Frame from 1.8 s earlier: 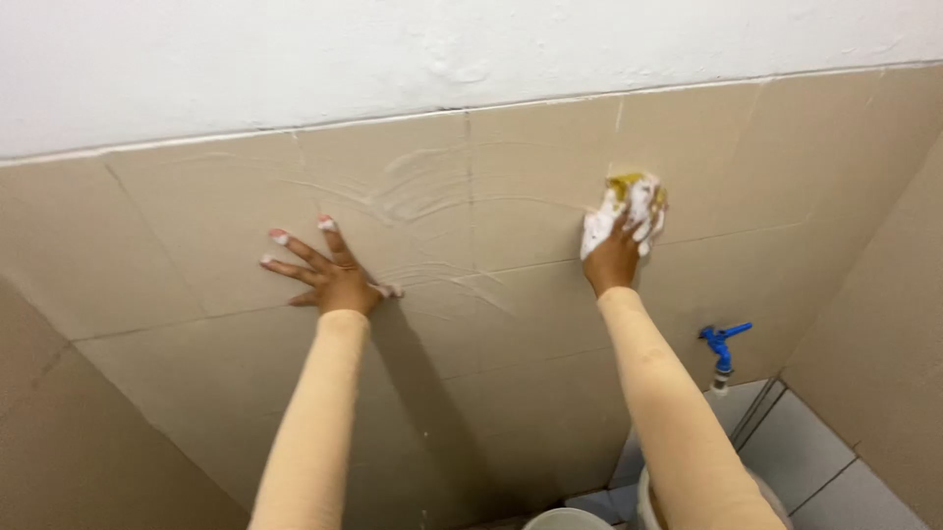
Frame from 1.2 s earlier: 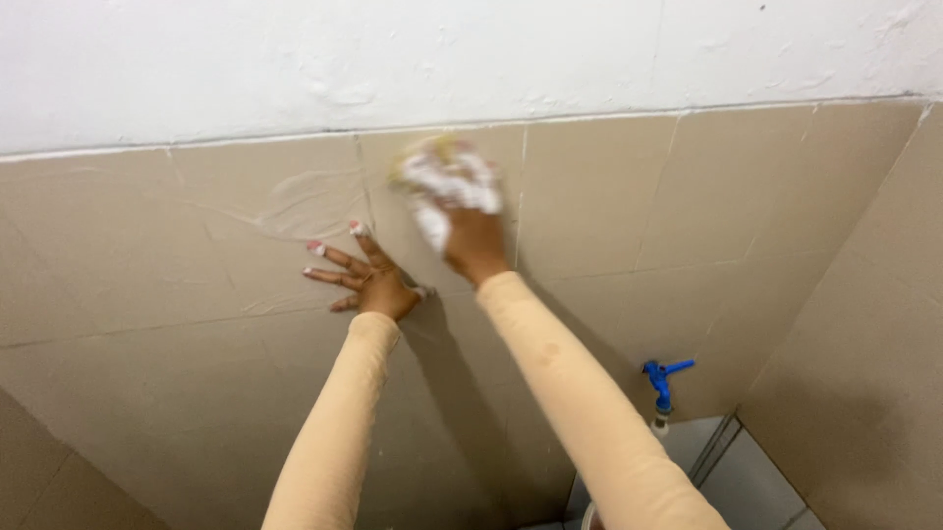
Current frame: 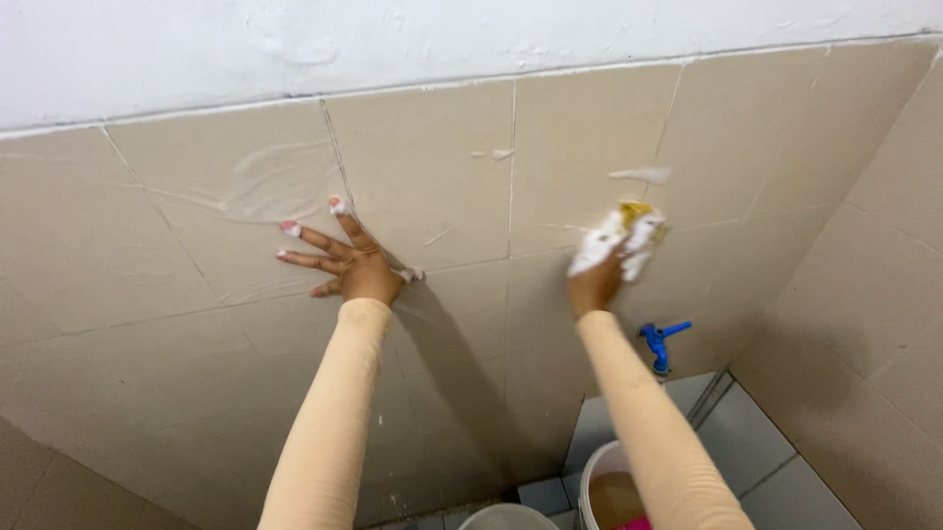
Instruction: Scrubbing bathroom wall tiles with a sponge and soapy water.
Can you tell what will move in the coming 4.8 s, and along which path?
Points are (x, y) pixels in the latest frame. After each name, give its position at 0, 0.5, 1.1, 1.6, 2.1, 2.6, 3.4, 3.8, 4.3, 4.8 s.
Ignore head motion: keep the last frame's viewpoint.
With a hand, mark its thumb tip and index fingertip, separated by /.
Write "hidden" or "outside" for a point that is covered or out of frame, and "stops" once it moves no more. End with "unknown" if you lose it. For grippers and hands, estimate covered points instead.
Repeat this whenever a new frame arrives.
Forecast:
yellow soapy sponge: (634, 228) (525, 270) (448, 369) (591, 239) (465, 337) (641, 286) (697, 209) (519, 174) (741, 202) (676, 173)
left hand: (413, 265)/(329, 204) (424, 277)/(340, 209) (414, 270)/(330, 209) (411, 278)/(325, 212) (414, 274)/(324, 214) (416, 279)/(319, 209) (411, 277)/(308, 205) (466, 272)/(415, 202) (473, 279)/(453, 194) (448, 254)/(461, 193)
right hand: (540, 242)/(536, 239) (520, 289)/(515, 280) (457, 367)/(450, 347) (599, 243)/(601, 233) (483, 344)/(452, 342) (575, 282)/(589, 247) (633, 210)/(691, 183) (517, 211)/(506, 166) (700, 214)/(761, 183) (657, 205)/(697, 165)

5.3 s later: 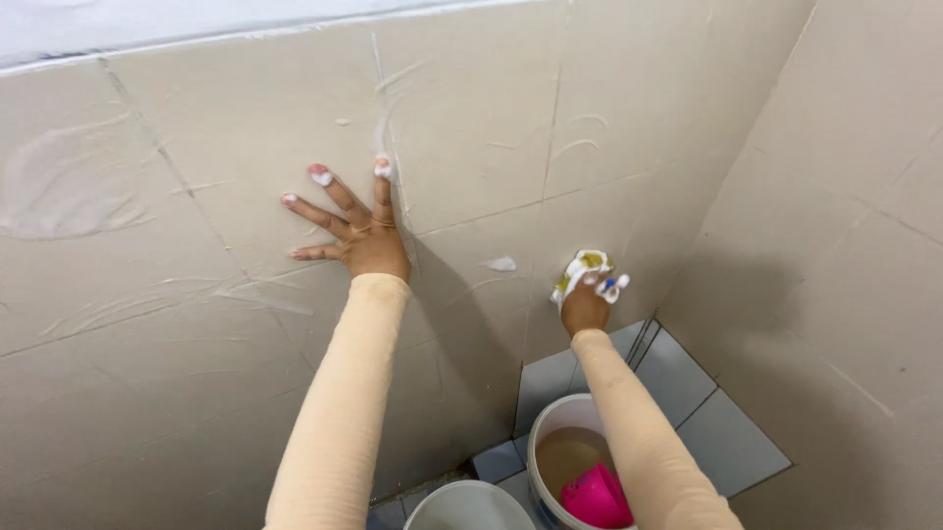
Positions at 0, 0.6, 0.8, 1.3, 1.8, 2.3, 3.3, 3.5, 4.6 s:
yellow soapy sponge: (584, 272) (592, 265) (594, 268) (495, 221) (567, 263) (597, 173) (565, 208) (640, 285) (659, 221)
left hand: (366, 233)/(386, 158) (405, 248)/(384, 163) (403, 246)/(380, 170) (406, 257)/(376, 174) (402, 262)/(381, 177) (397, 257)/(375, 175) (453, 250)/(376, 210) (461, 251)/(374, 213) (471, 218)/(357, 203)
right hand: (566, 286)/(594, 264) (581, 271)/(616, 244) (594, 268)/(618, 241) (495, 252)/(505, 222) (567, 288)/(568, 258) (577, 207)/(573, 204) (577, 256)/(580, 250) (601, 285)/(599, 285) (635, 247)/(673, 214)

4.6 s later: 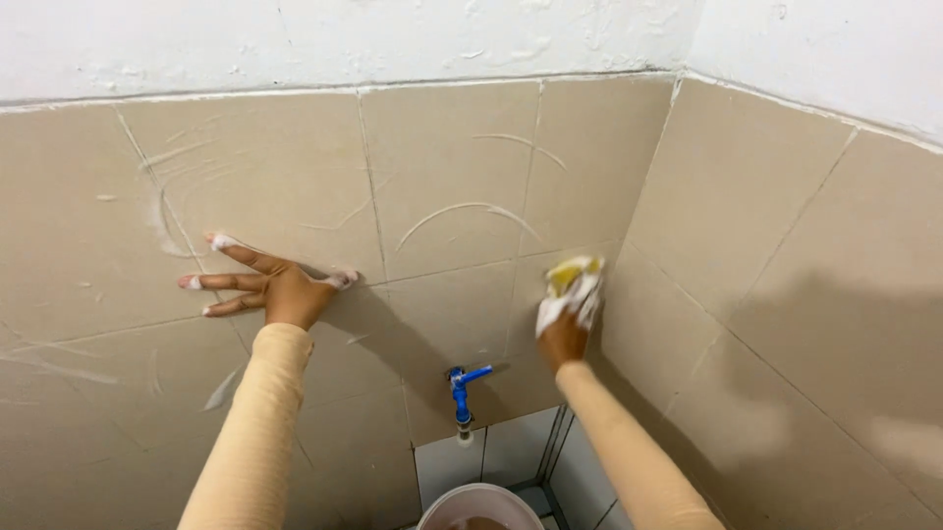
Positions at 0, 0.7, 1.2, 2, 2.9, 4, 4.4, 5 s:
yellow soapy sponge: (573, 280) (549, 115) (526, 131) (594, 329) (550, 302) (542, 340) (483, 341) (611, 373)
left hand: (356, 271)/(216, 254) (350, 272)/(210, 247) (356, 274)/(218, 247) (364, 282)/(235, 260) (373, 291)/(238, 265) (367, 302)/(240, 274) (364, 294)/(237, 277) (507, 385)/(477, 335)
right hand: (548, 306)/(587, 273) (531, 159)/(575, 118) (532, 174)/(559, 142) (559, 341)/(588, 324) (527, 324)/(544, 308) (508, 347)/(508, 342) (478, 360)/(491, 333) (602, 400)/(596, 353)

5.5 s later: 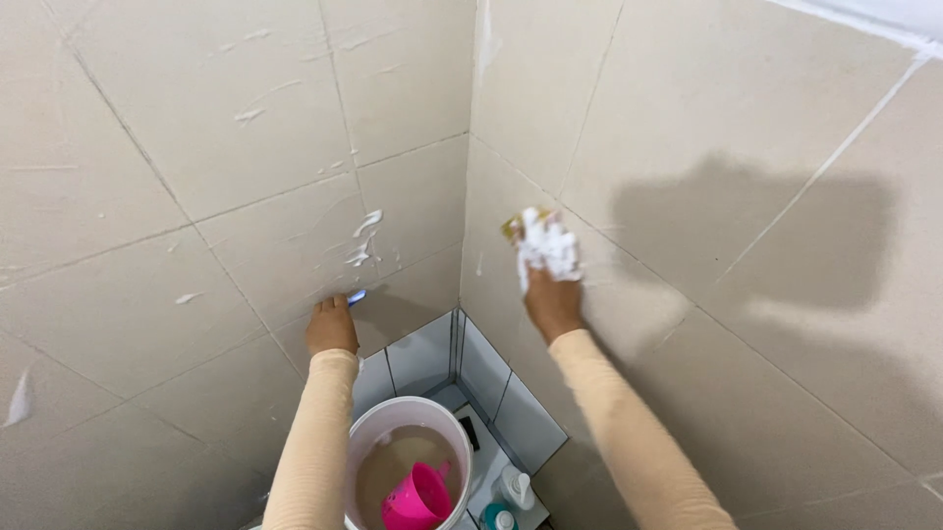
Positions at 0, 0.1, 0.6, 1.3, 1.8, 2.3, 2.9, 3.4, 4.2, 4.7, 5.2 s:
yellow soapy sponge: (530, 231) (512, 262) (547, 315) (882, 369) (799, 256) (923, 310) outside outside (675, 505) outside outside
left hand: (343, 319)/(341, 298) (340, 312)/(338, 300) (336, 318)/(328, 299) (862, 443)/(926, 393) (848, 274)/(798, 209) (940, 347)/outside outside outside (662, 524)/(677, 467) outside outside/(440, 499)
right hand: (532, 256)/(526, 226) (513, 282)/(507, 252) (549, 340)/(533, 314) (896, 424)/outside outside outside outside outside outside/(730, 521) outside/(562, 529) outside/(516, 523)

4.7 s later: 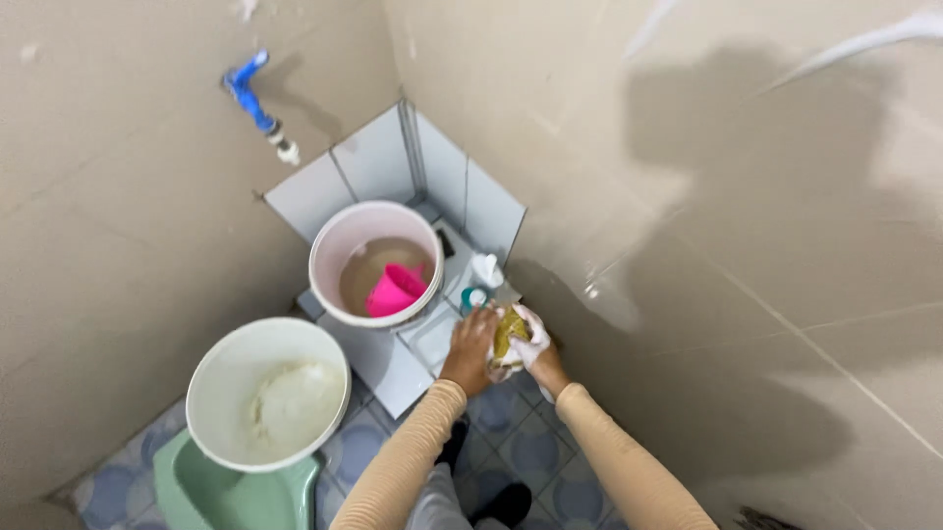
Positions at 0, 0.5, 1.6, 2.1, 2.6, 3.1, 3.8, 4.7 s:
yellow soapy sponge: (510, 334) (477, 339) (444, 325) (454, 310) (536, 163) outside outside outside
left hand: (502, 370)/(501, 310) (410, 347)/(401, 306) (418, 315)/(418, 301) (436, 326)/(410, 296) (547, 206)/(510, 144) outside outside outside
right hand: (512, 338)/(514, 305) (475, 342)/(482, 321) (439, 335)/(442, 319) (454, 329)/(463, 285) (576, 247)/(589, 184) outside outside outside

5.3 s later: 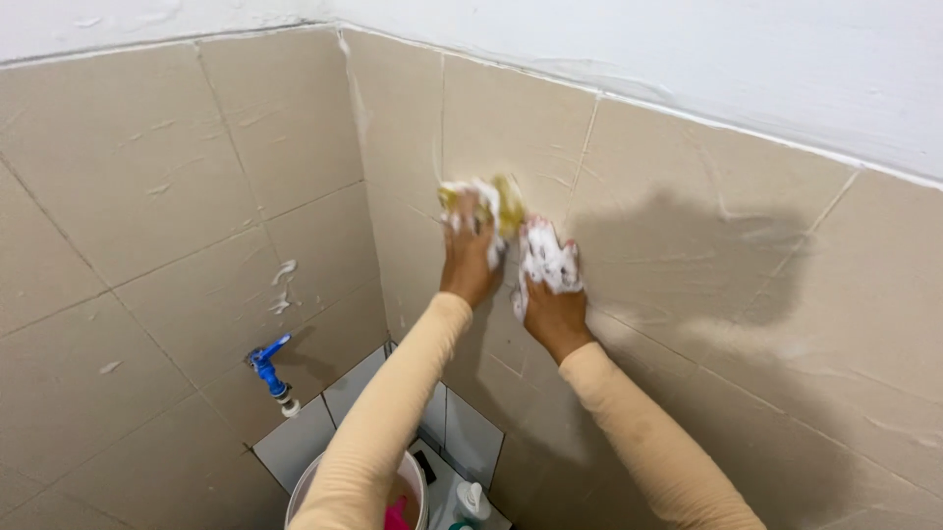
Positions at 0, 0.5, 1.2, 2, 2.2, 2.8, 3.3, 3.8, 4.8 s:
yellow soapy sponge: (482, 205) (446, 225) (380, 191) (389, 242) (402, 223) (412, 278) (525, 224) (482, 278) (811, 419)
left hand: (500, 245)/(500, 204) (471, 264)/(459, 229) (406, 216)/(384, 182) (409, 259)/(385, 235) (420, 247)/(415, 221) (435, 282)/(409, 262) (536, 264)/(526, 246) (495, 304)/(482, 283) (769, 439)/(796, 436)
right hand: (519, 284)/(525, 232) (503, 319)/(496, 279) (478, 272)/(476, 218) (486, 283)/(480, 232) (490, 295)/(482, 244) (496, 314)/(483, 265) (563, 301)/(560, 259) (875, 307)/outside (802, 482)/(853, 454)

